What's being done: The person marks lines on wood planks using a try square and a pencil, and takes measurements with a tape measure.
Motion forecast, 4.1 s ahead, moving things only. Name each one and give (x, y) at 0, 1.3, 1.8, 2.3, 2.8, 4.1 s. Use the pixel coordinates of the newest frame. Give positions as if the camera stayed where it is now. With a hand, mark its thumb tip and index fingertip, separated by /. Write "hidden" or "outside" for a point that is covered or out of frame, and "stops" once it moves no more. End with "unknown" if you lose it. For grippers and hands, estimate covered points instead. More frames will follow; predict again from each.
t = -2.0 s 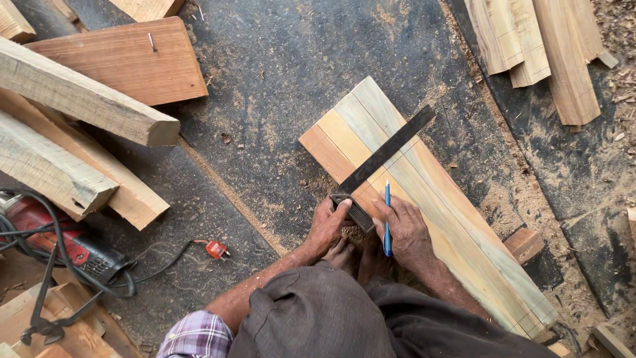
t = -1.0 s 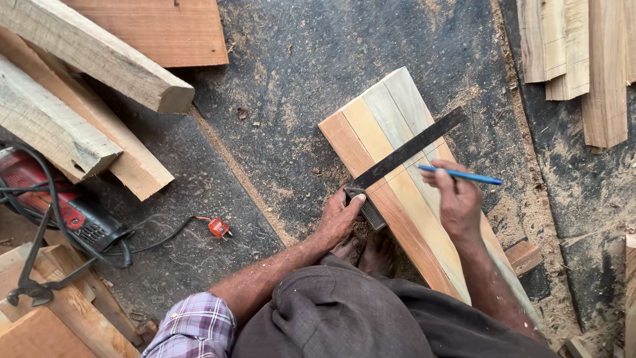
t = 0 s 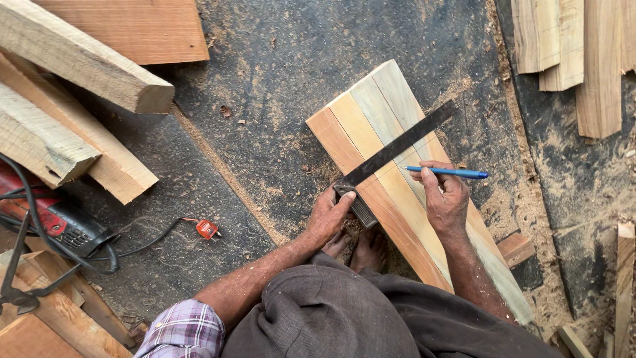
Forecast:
black metal try square: (386, 155) (350, 87) (350, 82) stops
blue pen: (447, 172) (471, 186) (463, 183) (459, 181) (469, 181) (466, 175)
left hand: (351, 194)/(355, 190) (313, 128)/(317, 131) (313, 124)/(318, 128) stops
right hand: (427, 171)/(424, 165) (451, 181)/(444, 171) (451, 177)/(465, 161) (438, 181)/(462, 160) (448, 175)/(465, 165) (448, 167)/(460, 160)

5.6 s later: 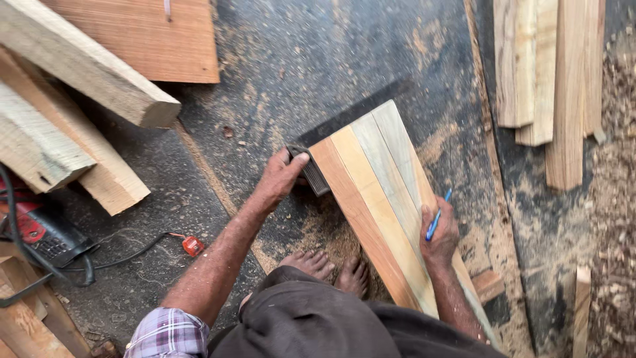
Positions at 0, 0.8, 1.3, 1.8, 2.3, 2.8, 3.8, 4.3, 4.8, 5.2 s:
black metal try square: (340, 121) (341, 119) (342, 117) (352, 136) (375, 188) (376, 184) (377, 179) stops
blue pen: (438, 216) (436, 214) (435, 214) (433, 212) (436, 220) (447, 221) (466, 174) (430, 168) (376, 191) (453, 147)
left hand: (303, 155)/(306, 157) (303, 153)/(305, 156) (305, 150)/(308, 152) (307, 179)/(307, 183) (339, 222)/(340, 219) (340, 218)/(342, 214) stops
right hand: (425, 209)/(437, 199) (423, 207)/(436, 198) (423, 208)/(435, 199) (420, 206)/(434, 196) (419, 216)/(438, 201) (434, 215)/(448, 200) (449, 171)/(443, 168) (414, 166)/(410, 164) (383, 176)/(387, 177) (434, 147)/(431, 152)

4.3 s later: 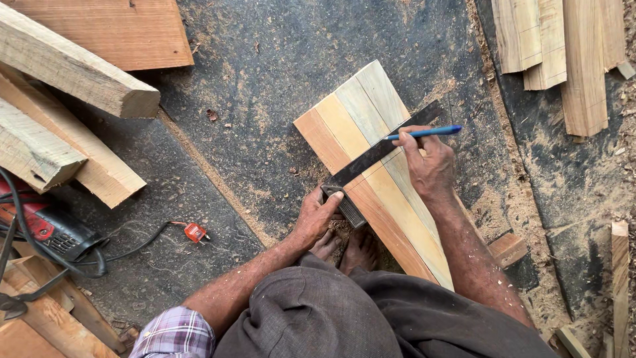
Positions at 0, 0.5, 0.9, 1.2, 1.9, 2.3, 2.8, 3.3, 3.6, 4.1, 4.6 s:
black metal try square: (372, 156) (372, 152) (373, 155) (375, 149) (372, 157) (381, 172) stops
blue pen: (424, 133) (369, 165) (446, 107) (372, 162) (413, 163) (478, 177) (456, 179) (449, 177) (448, 178) (437, 172) (450, 133)
left hand: (338, 194)/(342, 191) (339, 195)/(341, 193) (338, 195)/(341, 192) (337, 194)/(341, 192) (338, 197)/(340, 196) (346, 210)/(348, 209) stops
right hand: (405, 133)/(403, 132) (374, 148)/(379, 149) (426, 111)/(425, 117) (370, 152)/(374, 156) (397, 162)/(395, 158) (463, 168)/(456, 163) (438, 174)/(434, 170) (430, 176)/(427, 171) (429, 176)/(427, 171) (419, 169)/(417, 164) (433, 136)/(431, 138)

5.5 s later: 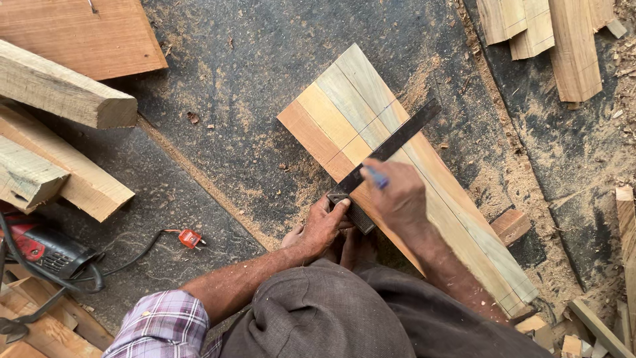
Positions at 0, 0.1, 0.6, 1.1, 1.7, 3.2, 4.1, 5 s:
black metal try square: (378, 156) (374, 160) (369, 162) (400, 229) (420, 265) (469, 276) (467, 273) (464, 268)
blue pen: (375, 176) (401, 157) (421, 198) (398, 320) (408, 343) outside (485, 331) (503, 295)
left hand: (345, 201)/(349, 199) (344, 202)/(348, 199) (341, 203)/(344, 202) (351, 250)/(343, 246) (380, 257)/(375, 246) (420, 294)/(448, 301) (420, 293)/(447, 299) (418, 292)/(446, 295)
right hand: (367, 172)/(371, 163) (387, 158)/(387, 153) (408, 200)/(398, 198) (388, 311)/(375, 299) (404, 335)/(400, 314) (437, 357)/(440, 345) (490, 325)/(490, 315) (505, 290)/(512, 285)

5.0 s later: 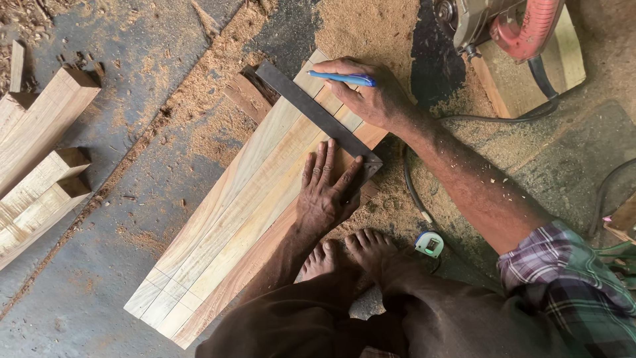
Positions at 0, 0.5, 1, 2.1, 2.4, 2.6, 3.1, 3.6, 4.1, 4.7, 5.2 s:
black metal try square: (328, 123) (325, 121) (328, 119) (332, 111) (332, 108) (335, 107) (334, 109) (335, 108) (334, 107) (338, 100) (338, 99)
blue pen: (342, 78) (315, 83) (386, 127) (441, 123) (433, 114) (398, 84) (338, 77) (402, 119) (427, 128) (443, 116) (413, 112)
left hand: (360, 194)/(361, 158) (358, 190)/(361, 157) (360, 189)/(361, 153) (362, 184)/(361, 144) (364, 182)/(365, 143) (364, 183)/(366, 144) (365, 184)/(367, 144) (364, 179)/(366, 141) (365, 179)/(366, 141) (371, 175)/(370, 137) (372, 173)/(371, 135)
right hand: (330, 83)/(319, 71) (303, 88)/(294, 74) (372, 140)/(369, 133) (422, 128)/(413, 117) (415, 118)/(403, 108) (382, 87)/(370, 78) (323, 81)/(315, 70) (388, 129)/(382, 122) (408, 137)/(403, 133) (419, 125)/(409, 115) (393, 120)/(389, 105)

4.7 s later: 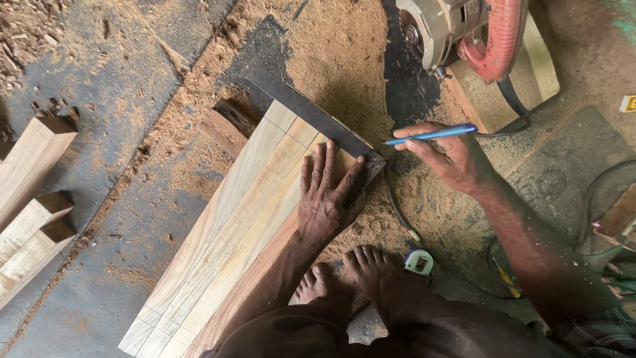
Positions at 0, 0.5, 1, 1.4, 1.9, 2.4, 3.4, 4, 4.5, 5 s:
black metal try square: (326, 124) (326, 124) (327, 122) (325, 120) (326, 121) (327, 117) (292, 137) outside (366, 101) (366, 87)
blue pen: (432, 135) (401, 135) (360, 107) (353, 108) (337, 94) (358, 96) (431, 148) (200, 323) (372, 81) (405, 80)
left hand: (366, 196)/(361, 159) (367, 194)/(362, 158) (367, 193)/(361, 156) (368, 192)/(362, 156) (369, 192)/(364, 155) (369, 188)/(362, 151) (317, 200)/(320, 186) outside (304, 312)/(280, 293) (296, 302)/(282, 289)
right hand: (409, 146)/(398, 135) (382, 144)/(377, 130) (343, 114)/(335, 98) (339, 115)/(329, 98) (323, 100)/(311, 84) (340, 103)/(330, 92) (413, 148)/(397, 132) (190, 338)/(155, 329) (356, 96)/(350, 83) (378, 82)/(375, 67)

